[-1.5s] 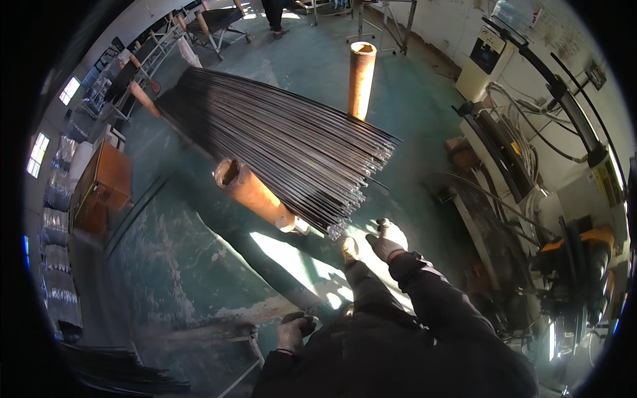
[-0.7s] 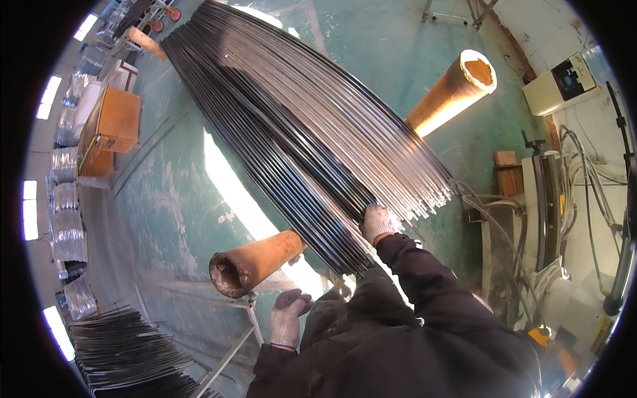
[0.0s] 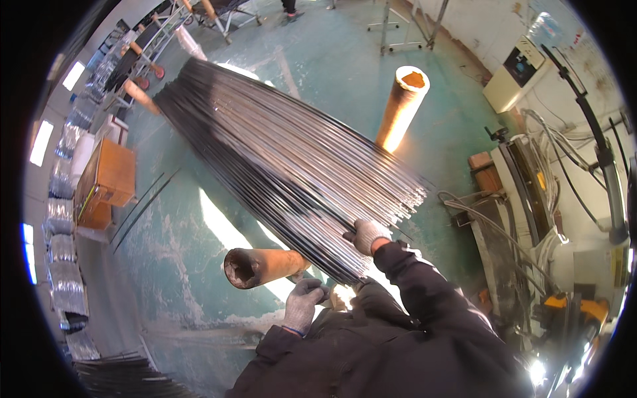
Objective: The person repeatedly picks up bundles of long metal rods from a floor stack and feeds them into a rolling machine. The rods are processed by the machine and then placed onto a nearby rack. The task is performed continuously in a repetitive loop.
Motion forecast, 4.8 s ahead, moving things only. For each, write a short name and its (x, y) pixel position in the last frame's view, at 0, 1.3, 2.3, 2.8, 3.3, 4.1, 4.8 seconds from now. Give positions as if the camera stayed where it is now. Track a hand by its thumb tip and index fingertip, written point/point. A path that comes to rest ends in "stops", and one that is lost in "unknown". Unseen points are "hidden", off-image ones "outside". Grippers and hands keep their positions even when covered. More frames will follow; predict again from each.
bundle of black metal rods: (267, 171) (466, 347) (566, 332) (567, 335) (566, 347) (582, 326) (617, 285)
left hand: (319, 290)/(319, 284) (491, 321)/(494, 314) (569, 225)/(566, 229) (568, 208)/(567, 210) (572, 240)/(569, 241) (569, 249)/(567, 256) (532, 123)/(533, 118)
right hand: (345, 236)/(358, 232) (492, 387)/(495, 385) (563, 358)/(566, 358) (558, 348)/(558, 350) (559, 364)/(558, 356) (506, 365)/(500, 365) (467, 362)/(460, 364)

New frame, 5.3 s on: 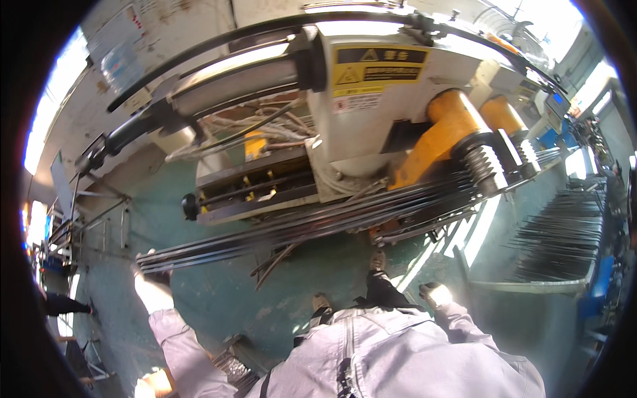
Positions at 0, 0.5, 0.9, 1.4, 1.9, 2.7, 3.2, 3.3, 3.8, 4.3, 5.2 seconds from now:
bundle of black metal rods: (448, 193) (467, 183) (467, 183) (467, 183) (484, 180) (514, 187) (502, 189) (505, 192) (504, 190) (504, 189) (499, 183)
left hand: (133, 264)/(140, 251) (298, 263)/(291, 259) (297, 258)/(300, 252) (309, 282)/(308, 282) (224, 235)/(247, 218) outside (514, 36)/(505, 33) (517, 39)/(511, 38) (515, 30)/(505, 33) (512, 31)/(503, 32) (532, 73)/(523, 52)
right hand: (421, 287)/(422, 292) (448, 253)/(450, 255) (438, 251)/(438, 255) (461, 263)/(458, 266) (498, 177)/(486, 175) (503, 156)/(497, 150) (489, 162)/(486, 152) (494, 162)/(491, 150) (495, 160)/(490, 150) (493, 159)/(490, 148) (476, 163)/(470, 160)

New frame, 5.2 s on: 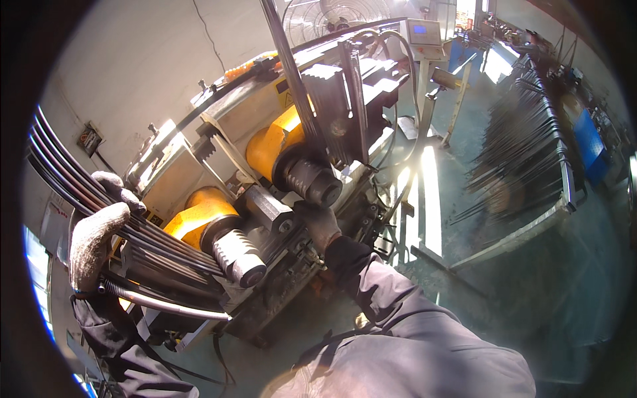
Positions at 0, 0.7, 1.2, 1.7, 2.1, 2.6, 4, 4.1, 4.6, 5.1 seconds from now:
bundle of black metal rods: (289, 242) (289, 248) (281, 248) (391, 288) (562, 230) (539, 157) (537, 106) (536, 105) (528, 96) hidden
stack of U-shaped black rods: (523, 134) (523, 134) (523, 134) (523, 134) (523, 134) (523, 134) (562, 86) (562, 85) (557, 78) (552, 80)
left hand: (121, 206)/(120, 182) (117, 211)/(115, 187) (116, 219)/(111, 192) unknown
right hand: (299, 211)/(294, 211) (299, 218)/(295, 211) (295, 212)/(290, 210) (429, 256)/(428, 256) (582, 213)/(582, 214) (564, 156)/(565, 144) (550, 99)/(550, 92) (548, 96)/(548, 90) (544, 87)/(543, 82) (541, 135)/(541, 128)

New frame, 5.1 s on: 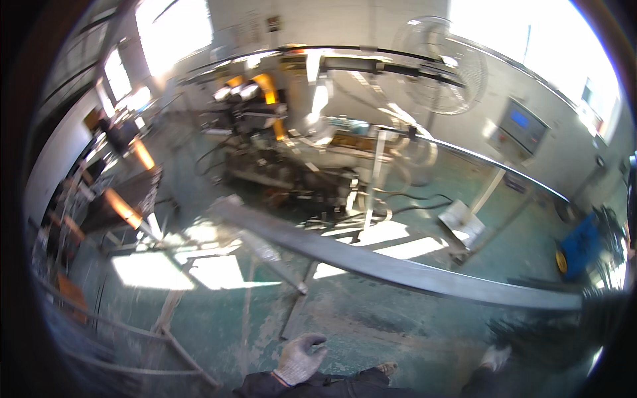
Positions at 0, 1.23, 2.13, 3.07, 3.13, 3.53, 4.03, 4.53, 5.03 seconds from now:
bundle of black metal rods: hidden hidden hidden (137, 237) (137, 235) (142, 220) (159, 236) (202, 198) (231, 155)
left hand: (325, 351)/(323, 341) (145, 220)/(144, 218) (108, 188)/(106, 187) (109, 189)/(106, 187) (108, 189)/(106, 187) (124, 182)/(122, 180) (132, 188)/(133, 189) (138, 134)/(140, 134) (164, 112)/(166, 112)
right hand: (496, 347)/(511, 345) (212, 231)/(220, 229) (145, 199)/(148, 192) (145, 201)/(150, 201) (143, 200)/(149, 201) (141, 189)/(149, 189) (190, 195)/(192, 193) (222, 160)/(227, 156) (230, 125)/(233, 121)

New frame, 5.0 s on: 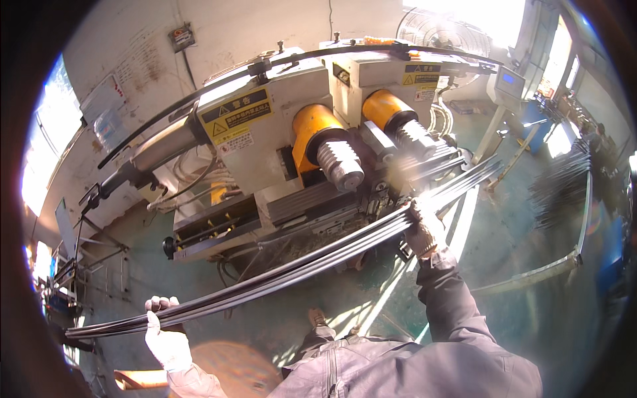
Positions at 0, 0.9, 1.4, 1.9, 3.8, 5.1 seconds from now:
bundle of black metal rods: (323, 259) (345, 206) (349, 211) (340, 220) (391, 250) (362, 182)
left hand: (148, 310)/(152, 302) (180, 238)/(190, 231) (212, 227)/(224, 223) (211, 231)/(222, 227) (240, 281)/(238, 279) (185, 239)/(190, 240)
right hand: (409, 212)/(408, 203) (383, 175)/(380, 174) (394, 169)/(383, 176) (400, 219)/(399, 218) (395, 265)/(398, 269) (394, 166)/(387, 166)

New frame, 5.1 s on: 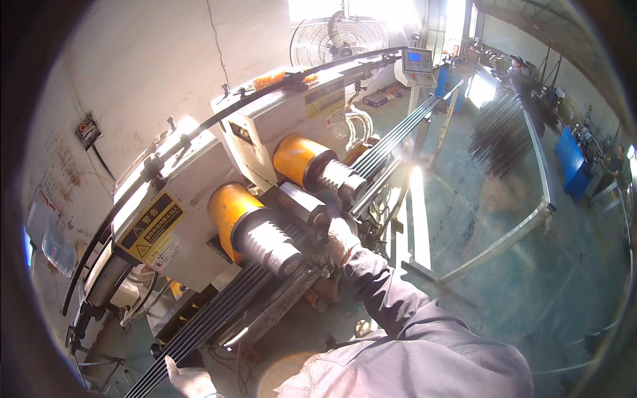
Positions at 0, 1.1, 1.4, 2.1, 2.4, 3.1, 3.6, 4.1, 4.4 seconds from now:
bundle of black metal rods: (304, 236) (314, 250) (312, 246) (313, 247) (312, 248) (308, 243) stops
left hand: (169, 361)/(174, 359) (120, 176)/(118, 169) (169, 121)/(170, 119) (169, 128)/(175, 134) (169, 132)/(175, 141) (159, 123)/(155, 122) (158, 156)/(152, 138) (147, 147)/(147, 147) (144, 151)/(141, 140)
right hand: (329, 212)/(322, 213) (319, 205)/(314, 196) (317, 205)/(314, 198) (317, 204)/(314, 198) (321, 204)/(313, 196) (318, 212)/(312, 204) (317, 214)/(311, 212) (313, 220)/(308, 216) (312, 216)/(310, 209)

